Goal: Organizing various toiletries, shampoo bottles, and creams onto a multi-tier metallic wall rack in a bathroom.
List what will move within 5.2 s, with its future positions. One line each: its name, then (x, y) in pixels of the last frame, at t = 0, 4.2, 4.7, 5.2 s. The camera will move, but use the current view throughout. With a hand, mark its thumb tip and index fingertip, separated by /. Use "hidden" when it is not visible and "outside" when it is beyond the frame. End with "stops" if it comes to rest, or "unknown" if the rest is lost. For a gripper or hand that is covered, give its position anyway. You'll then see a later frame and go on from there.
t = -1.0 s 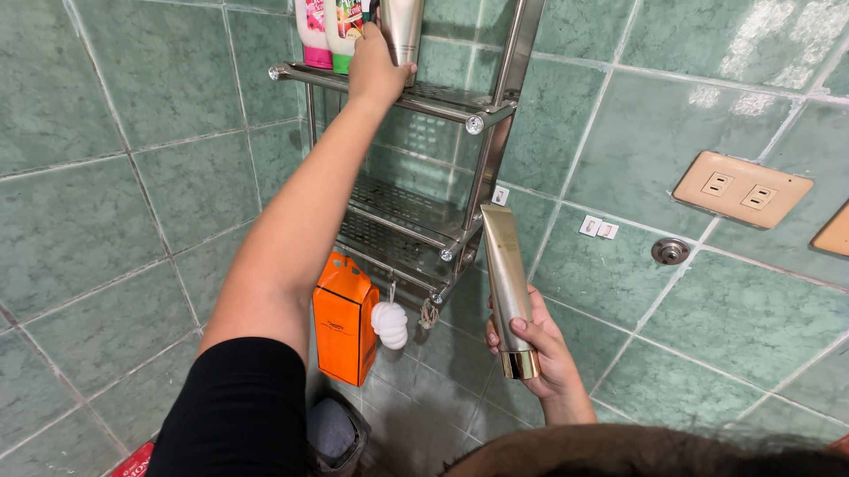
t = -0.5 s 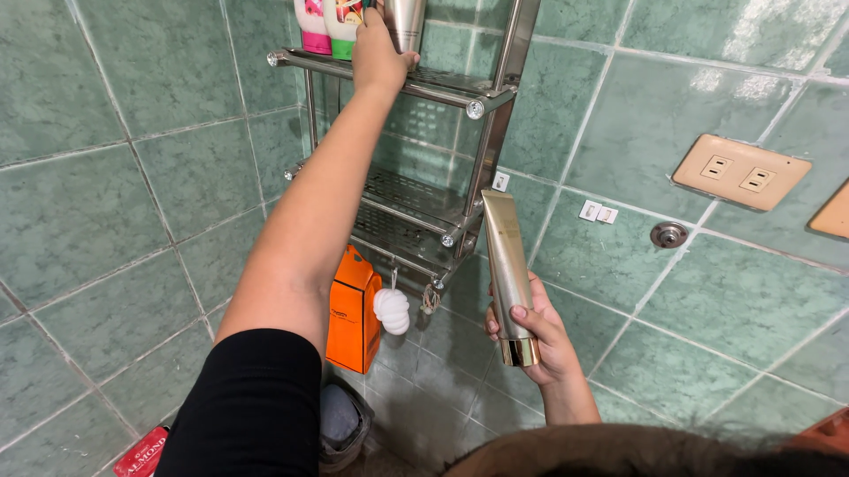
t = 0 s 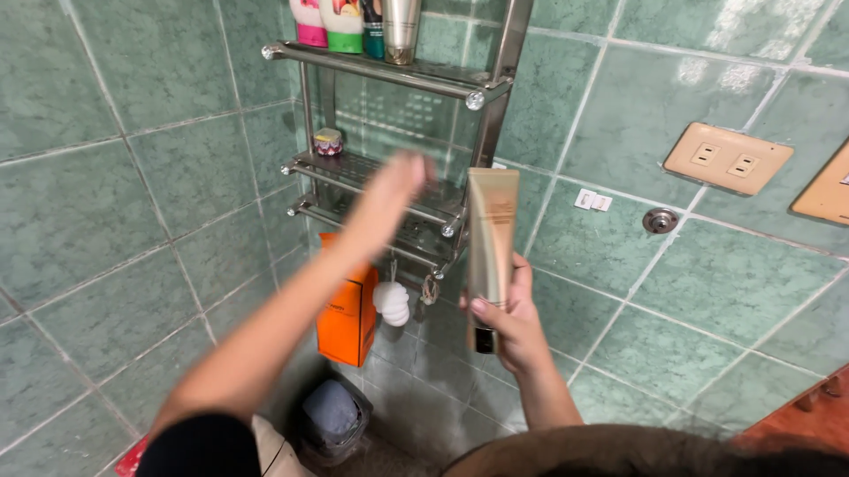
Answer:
champagne gold tube: (491, 254) outside outside outside
right hand: (474, 307)/(496, 256) (388, 48)/outside (319, 114)/(311, 45) outside

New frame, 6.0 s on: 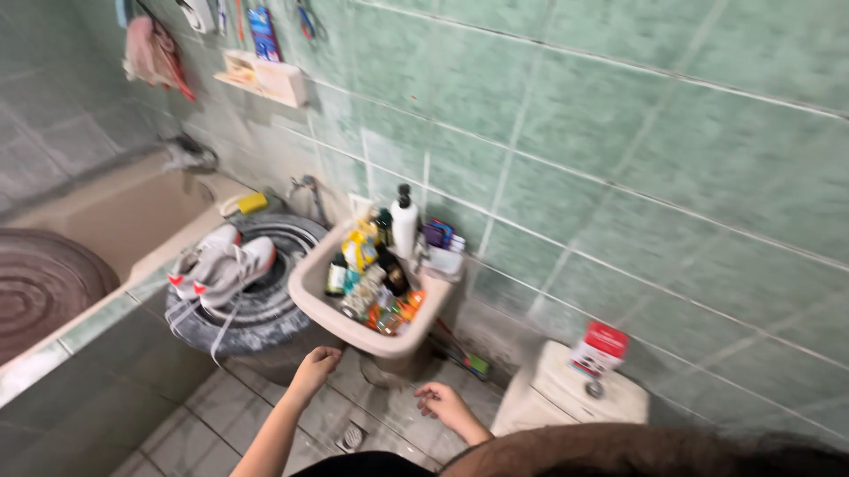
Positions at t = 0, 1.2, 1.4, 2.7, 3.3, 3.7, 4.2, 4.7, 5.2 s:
patterned pump bottle: (363, 293) (390, 268) (435, 268) outside hidden hidden hidden hidden hidden
left hand: (338, 357)/(342, 354) (371, 265)/(379, 261) (416, 261)/(427, 256) outside unknown
right hand: (424, 398)/(416, 395) (384, 283)/(403, 266) (425, 282)/(451, 262) outside unknown

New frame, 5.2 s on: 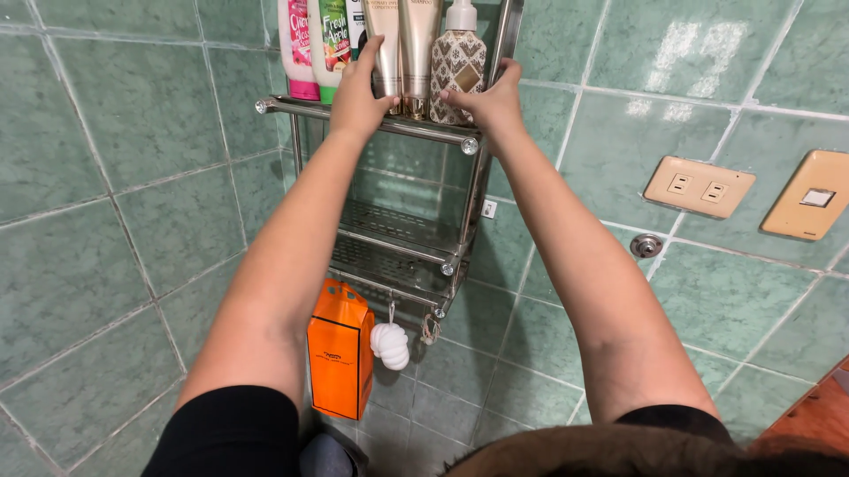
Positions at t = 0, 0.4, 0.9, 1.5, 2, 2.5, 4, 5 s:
champagne gold tube: (386, 40) (392, 57) (357, 76) stops
patterned pump bottle: (458, 73) (463, 71) (426, 83) stops
left hand: (396, 101)/(377, 36) (396, 103)/(380, 33) (322, 330)/(319, 306) outside unknown
right hand: (442, 95)/(496, 60) (449, 92)/(490, 69) (524, 228)/(524, 206) outside outside unknown

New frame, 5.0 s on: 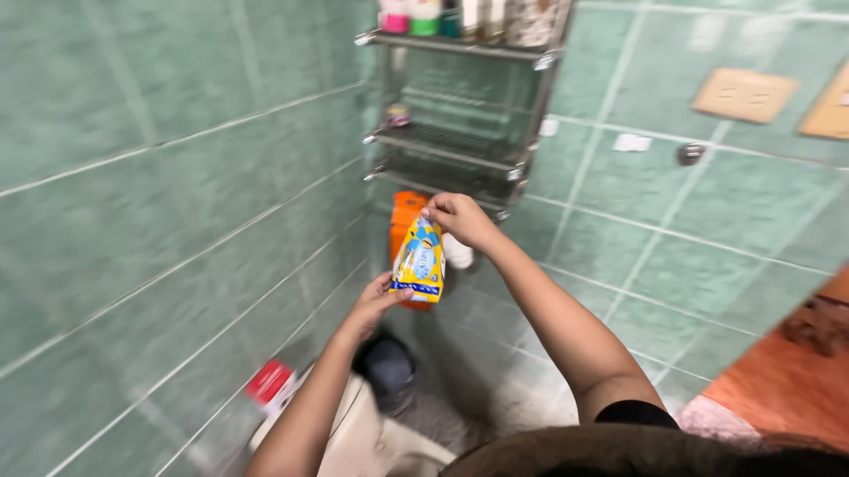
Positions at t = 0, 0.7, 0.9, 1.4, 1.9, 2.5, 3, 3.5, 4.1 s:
yellow and blue pouch: (419, 261) (444, 96) (435, 87) (434, 82) (435, 84) (438, 83) (442, 81) (438, 87) (438, 87)
left hand: (409, 292)/(408, 273) (439, 126)/(432, 116) (428, 113)/(416, 98) (412, 102)/(412, 101) (413, 107)/(411, 105) (417, 106)/(414, 105) (414, 99)/(409, 92) (426, 261)/(424, 252) outside
right hand: (423, 213)/(426, 221) (454, 118)/(461, 98) (443, 109)/(449, 86) (442, 104)/(453, 76) (439, 111)/(453, 77) (441, 109)/(454, 87) (448, 108)/(461, 85) (458, 235)/(452, 218) (403, 380)/(391, 379)

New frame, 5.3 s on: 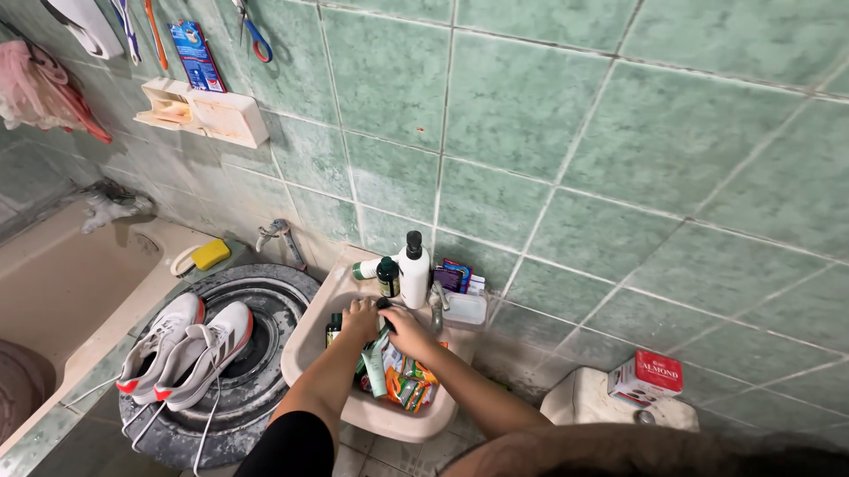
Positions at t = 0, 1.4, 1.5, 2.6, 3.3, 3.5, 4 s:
white cream jar: hidden (367, 309) (367, 309) (352, 308) (311, 383) (322, 395) (334, 383)
dark green bottle: (387, 277) (387, 277) (387, 277) (387, 277) (377, 276) (375, 276) (371, 270)
left hand: (376, 336)/(375, 303) (366, 335)/(377, 296) (365, 334)/(377, 295) (356, 323)/(355, 283) (311, 410)/(302, 350) (327, 421)/(316, 361) (337, 402)/(315, 354)
right hand: (389, 331)/(380, 312) (404, 256)/(409, 252) (405, 255)/(409, 251) (357, 243)/(359, 239) (381, 255)/(381, 259) (378, 254)/(377, 259) (378, 269)/(376, 268)

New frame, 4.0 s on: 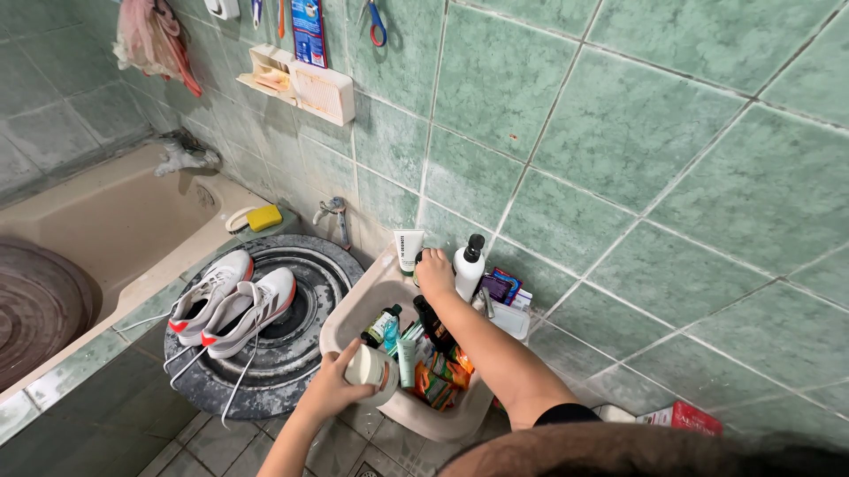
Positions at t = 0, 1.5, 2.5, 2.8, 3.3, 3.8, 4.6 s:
white cream jar: (371, 372) outside hidden hidden hidden hidden hidden
left hand: (372, 391)/(357, 339) outside outside unknown
right hand: (427, 268)/(425, 266) outside unknown

